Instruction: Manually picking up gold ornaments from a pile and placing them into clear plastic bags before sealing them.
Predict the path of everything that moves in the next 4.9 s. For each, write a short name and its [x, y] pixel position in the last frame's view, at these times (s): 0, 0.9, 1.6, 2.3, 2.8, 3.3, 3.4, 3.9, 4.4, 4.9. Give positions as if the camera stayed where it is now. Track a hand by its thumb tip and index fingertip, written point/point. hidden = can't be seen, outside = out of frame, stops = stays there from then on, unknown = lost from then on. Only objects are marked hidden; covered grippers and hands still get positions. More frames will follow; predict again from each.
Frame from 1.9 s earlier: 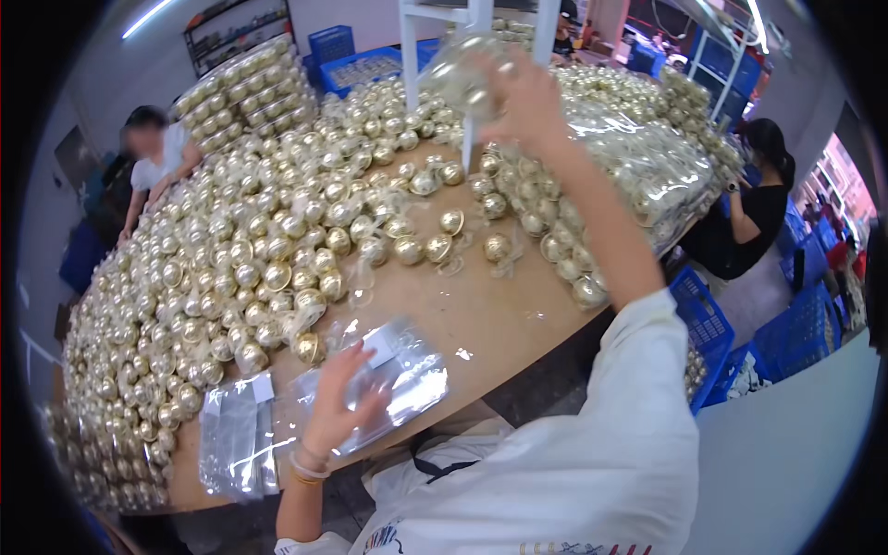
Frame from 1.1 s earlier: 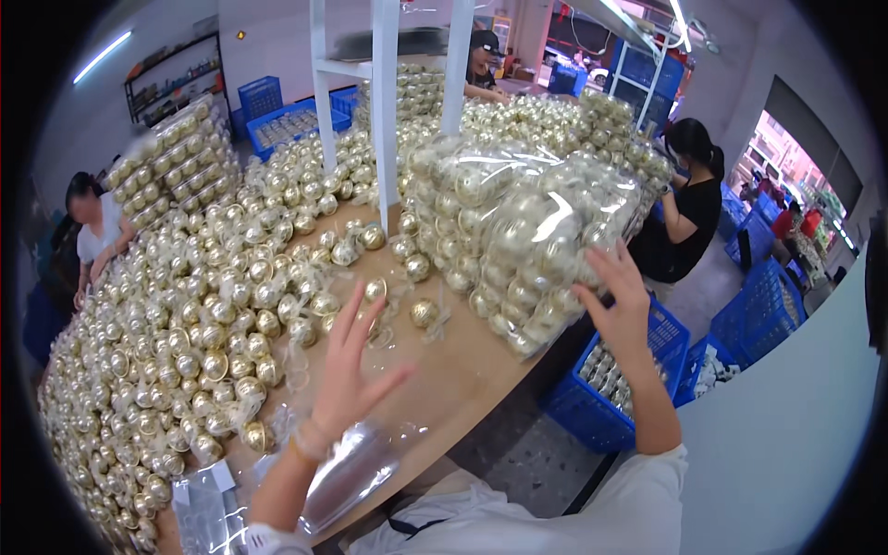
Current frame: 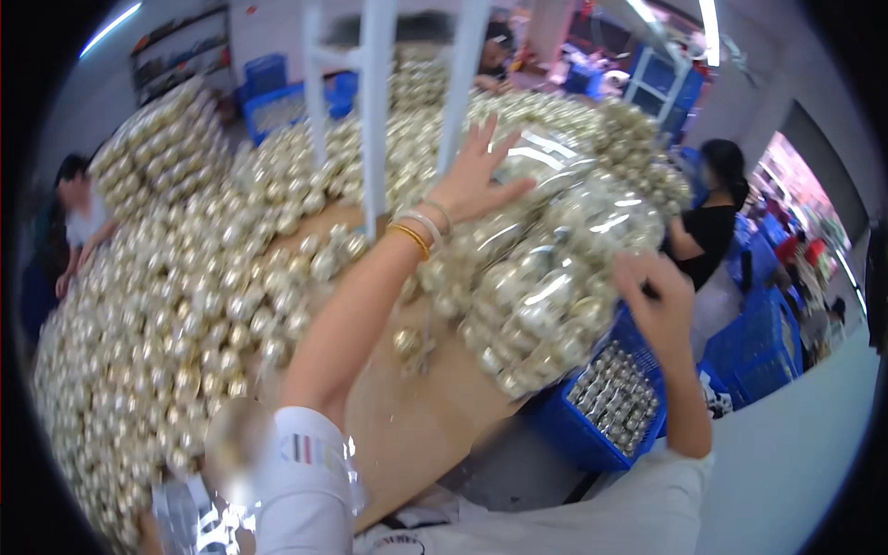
clear plastic bag with black label: [306, 477] [306, 477] [300, 476] [303, 487] [303, 481] [303, 488] [308, 480] [295, 494] [282, 495] [284, 511]
left hand: [532, 188]/[514, 138] [317, 462]/[268, 433] [283, 441]/[277, 445] [297, 467]/[282, 468] [287, 480]/[271, 455] [314, 487]/[292, 456] [312, 487]/[290, 457] [319, 534]/[300, 498] [259, 510]/[217, 472] [246, 491]/[255, 466]
right hand: [616, 278]/[625, 262] [340, 454]/[340, 425] [333, 445]/[344, 432] [317, 492]/[301, 479] [320, 514]/[288, 479] [340, 466]/[322, 443] [314, 486]/[296, 455] [366, 453]/[360, 409] [291, 488]/[274, 450] [324, 527]/[300, 497]

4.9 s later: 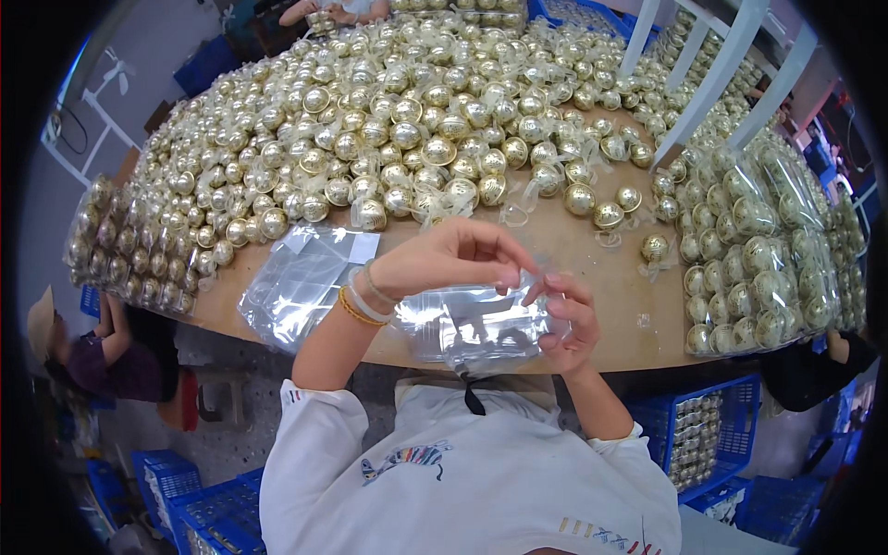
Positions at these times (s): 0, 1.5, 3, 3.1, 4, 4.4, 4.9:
clear plastic bag with black label: [493, 316] [500, 318] [489, 333] [486, 336] [484, 321] [477, 318] [478, 314]
gold ball ornament with ribbon: [491, 190] [491, 190] [577, 284] [577, 284] [610, 296] [495, 325] [429, 301]
left hand: [499, 268]/[518, 253] [498, 310]/[494, 307] [431, 301]/[422, 282] [431, 303]/[422, 283] [447, 357]/[474, 293] [453, 371]/[470, 302] [463, 365]/[465, 301]
right hand: [543, 348]/[547, 305] [529, 327]/[525, 307] [577, 302]/[595, 267] [576, 303]/[595, 269] [595, 316]/[611, 286] [500, 358]/[494, 312] [543, 296]/[535, 279]

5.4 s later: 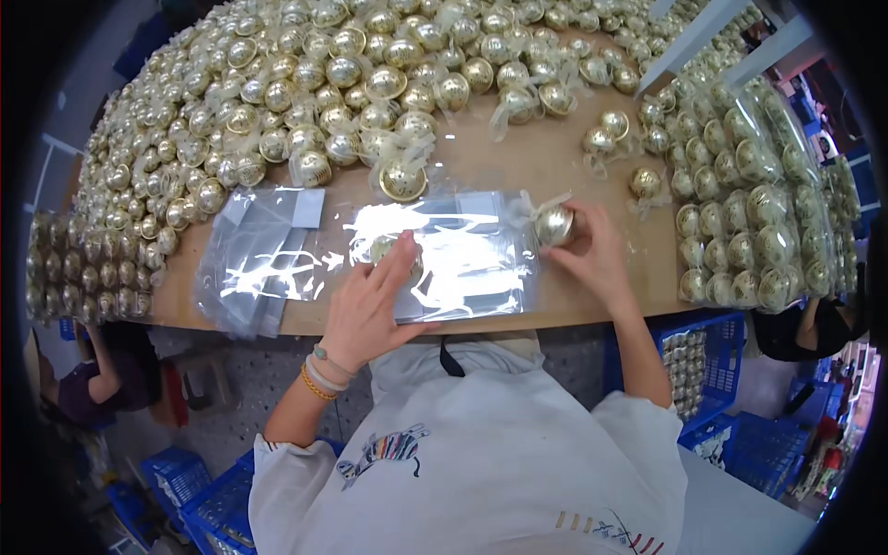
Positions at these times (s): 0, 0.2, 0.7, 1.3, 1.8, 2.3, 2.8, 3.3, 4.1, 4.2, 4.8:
gold ball ornament with ribbon: [554, 225] [503, 291] [406, 315] [406, 315] [406, 315] hidden hidden hidden hidden hidden hidden
gold ball ornament with ribbon: hidden hidden hidden [532, 167] [581, 244] [469, 256] [434, 266] [427, 263] stops
gold ball ornament with ribbon: hidden hidden hidden hidden hidden hidden hidden [545, 86] [544, 248] [521, 267] [464, 289]
left hand: [431, 326]/[423, 243] [422, 325]/[416, 239] [433, 335]/[438, 269] [438, 338]/[441, 269] unknown
right hand: [544, 243]/[562, 202] [512, 319]/[500, 281] [492, 298]/[465, 271] [527, 190]/[535, 139] [570, 273]/[581, 237] [513, 287]/[504, 251] [474, 272]/[474, 263] [532, 98]/[539, 101] [540, 272]/[551, 225] [518, 287]/[528, 237] [480, 311]/[452, 277]

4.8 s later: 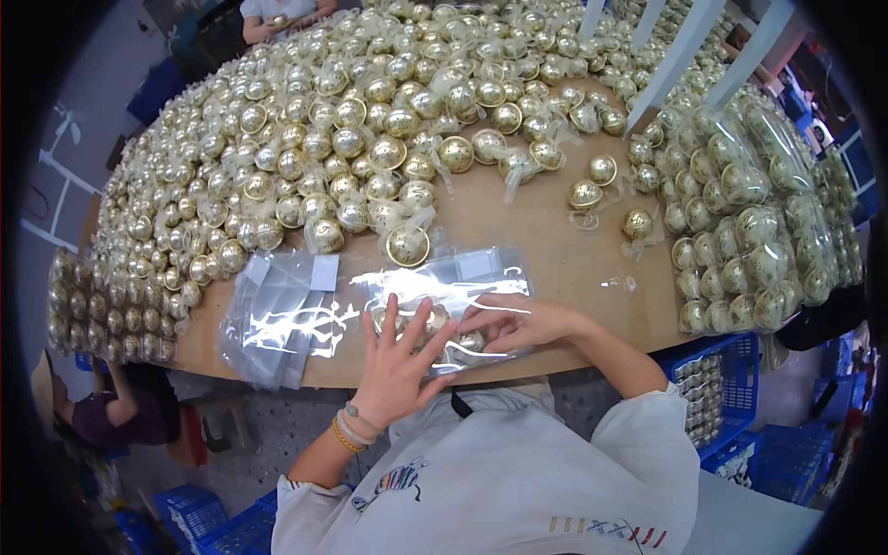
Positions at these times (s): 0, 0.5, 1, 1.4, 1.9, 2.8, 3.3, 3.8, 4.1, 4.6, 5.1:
clear plastic bag with black label: [447, 322] [449, 322] [461, 314] [459, 321] [456, 319] [461, 334] stops
gold ball ornament with ribbon: [468, 341] [455, 346] [455, 356] stops
gold ball ornament with ribbon: [645, 178] [645, 178] [645, 178] [630, 205] [608, 242] [652, 267] [649, 259] [655, 292] [682, 282] [691, 286] [679, 292]
gold ball ornament with ribbon: [637, 223] [637, 223] [643, 223] [587, 218] [587, 218] [615, 214] [609, 208] [619, 209] [627, 233] [624, 244] [607, 258]
gold ball ornament with ribbon: hidden hidden [645, 149] [624, 153] [572, 183] stops
left hand: [449, 379]/[453, 325] [463, 375]/[425, 304] [471, 383]/[463, 326] [472, 385]/[461, 329] [472, 380]/[462, 321] [613, 236]/[618, 197] [605, 226]/[619, 190] [623, 230]/[632, 190] [629, 255]/[647, 212] [632, 269]/[649, 224] [619, 291]/[624, 233]
right hand: [486, 359]/[458, 329] [478, 362]/[461, 322] [618, 185]/[629, 175] [600, 163]/[613, 145] [602, 259]/[606, 220] [657, 260]/[647, 244] [623, 258]/[631, 251] [641, 276]/[640, 271] [641, 272]/[664, 250] [654, 263]/[667, 255] [649, 263]/[662, 254]

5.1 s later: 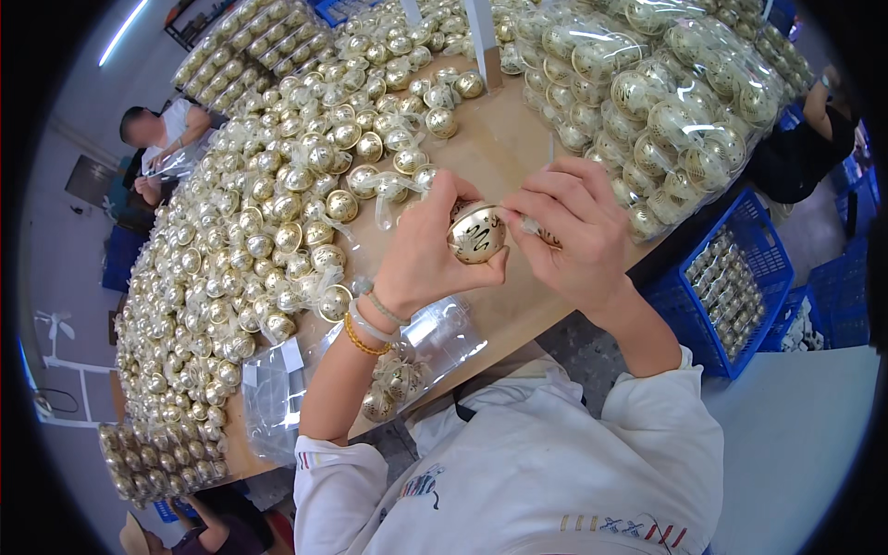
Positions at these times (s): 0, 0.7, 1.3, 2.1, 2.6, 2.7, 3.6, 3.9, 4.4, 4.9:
clear plastic bag with black label: [416, 361] [416, 361] [416, 361] [406, 353] [408, 350] [406, 353] [405, 356] [406, 357] [394, 336] [395, 334]
gold ball ornament with ribbon: [544, 230] [528, 232] [511, 290] [443, 311] [441, 335] [406, 344] [406, 333] [406, 333] hidden hidden
gold ball ornament with ribbon: [476, 233] [454, 214] stops
gold ball ornament with ribbon: [418, 225] [418, 225] [418, 225] [418, 225] [418, 225] [418, 225] [471, 321] [457, 339] hidden hidden
left hand: [502, 258]/[473, 201] [468, 226]/[464, 190] [464, 259]/[464, 235] [436, 392]/[412, 338] [440, 395]/[427, 345] [439, 399]/[431, 348] [446, 384]/[408, 331] [446, 386]/[408, 330] [434, 364]/[330, 338] [349, 328]/[354, 298]
right hand: [515, 214]/[515, 199] [538, 192]/[510, 192] [541, 267]/[502, 246] [474, 319]/[450, 288] [471, 338]/[451, 312] [449, 339]/[424, 316] [484, 328]/[471, 291] [479, 341]/[460, 310] [438, 355]/[432, 283] [419, 370]/[406, 313]

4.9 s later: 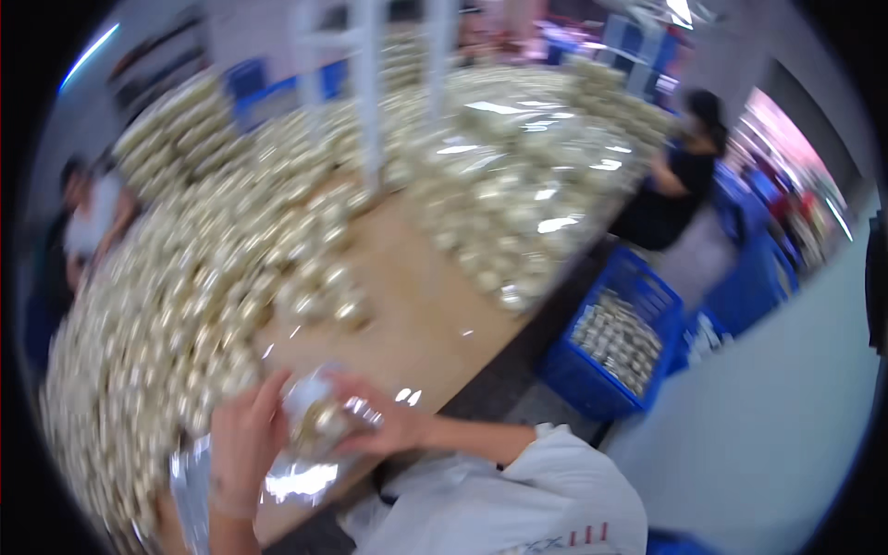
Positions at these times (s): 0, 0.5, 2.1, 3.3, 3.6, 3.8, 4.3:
clear plastic bag with black label: [322, 413] [323, 417] [303, 448] [328, 413] [519, 211] [503, 212] [503, 212]
left hand: [283, 405]/[287, 376] [278, 394]/[289, 385] [316, 456]/[306, 454] [319, 422]/[298, 396] [342, 401]/[307, 366] [350, 405]/[311, 369] [323, 401]/[306, 396]
right hand: [346, 447]/[332, 392] [349, 439]/[341, 395] [334, 450]/[328, 441] [334, 456]/[335, 394] [566, 205]/[552, 151] [560, 189]/[553, 154] [350, 408]/[334, 408]

